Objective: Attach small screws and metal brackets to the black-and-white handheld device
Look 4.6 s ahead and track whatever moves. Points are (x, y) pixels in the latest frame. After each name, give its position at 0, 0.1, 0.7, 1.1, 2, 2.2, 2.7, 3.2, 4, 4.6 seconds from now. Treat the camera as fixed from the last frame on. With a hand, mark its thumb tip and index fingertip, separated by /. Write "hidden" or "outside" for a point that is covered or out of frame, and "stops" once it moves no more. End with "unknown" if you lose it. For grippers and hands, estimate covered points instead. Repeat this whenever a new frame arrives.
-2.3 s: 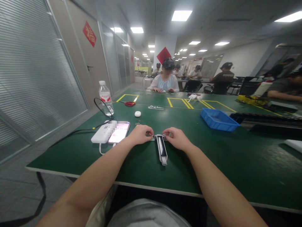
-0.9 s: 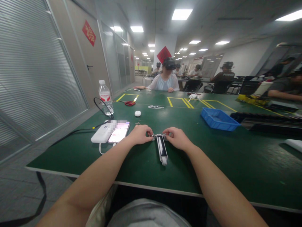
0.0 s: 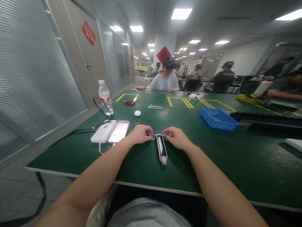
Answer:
black-and-white handheld device with metal brackets: (161, 148) (161, 148) (161, 148) (161, 148) (161, 148) (162, 148) (162, 149) (167, 145) (167, 142) (168, 142)
left hand: (152, 138)/(152, 136) (152, 137)/(152, 136) (152, 137)/(152, 135) (152, 138)/(151, 136) (152, 137)/(152, 136) (152, 137)/(152, 136) (152, 137)/(152, 136) (154, 136)/(154, 135) (156, 130)/(156, 129) (157, 131)/(155, 129)
right hand: (167, 136)/(163, 134) (167, 136)/(163, 134) (167, 136)/(163, 135) (167, 136)/(163, 134) (155, 140)/(162, 131) (155, 141)/(164, 127) (156, 141)/(168, 123) (160, 138)/(169, 123) (162, 133)/(170, 120) (162, 134)/(170, 120)

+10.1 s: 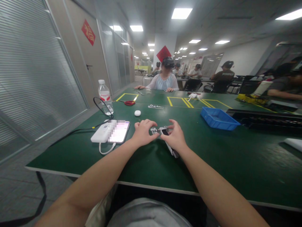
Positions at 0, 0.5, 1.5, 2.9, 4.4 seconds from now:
black-and-white handheld device with metal brackets: (168, 143) (169, 141) (178, 136) (190, 130) (213, 135)
left hand: (158, 135)/(157, 127) (156, 137)/(157, 126) (157, 136)/(157, 124) (158, 142)/(159, 136) (158, 141)/(159, 136)
right hand: (162, 135)/(169, 120) (163, 136)/(168, 120) (172, 127)/(180, 120) (187, 121)/(173, 118) (209, 126)/(219, 120)

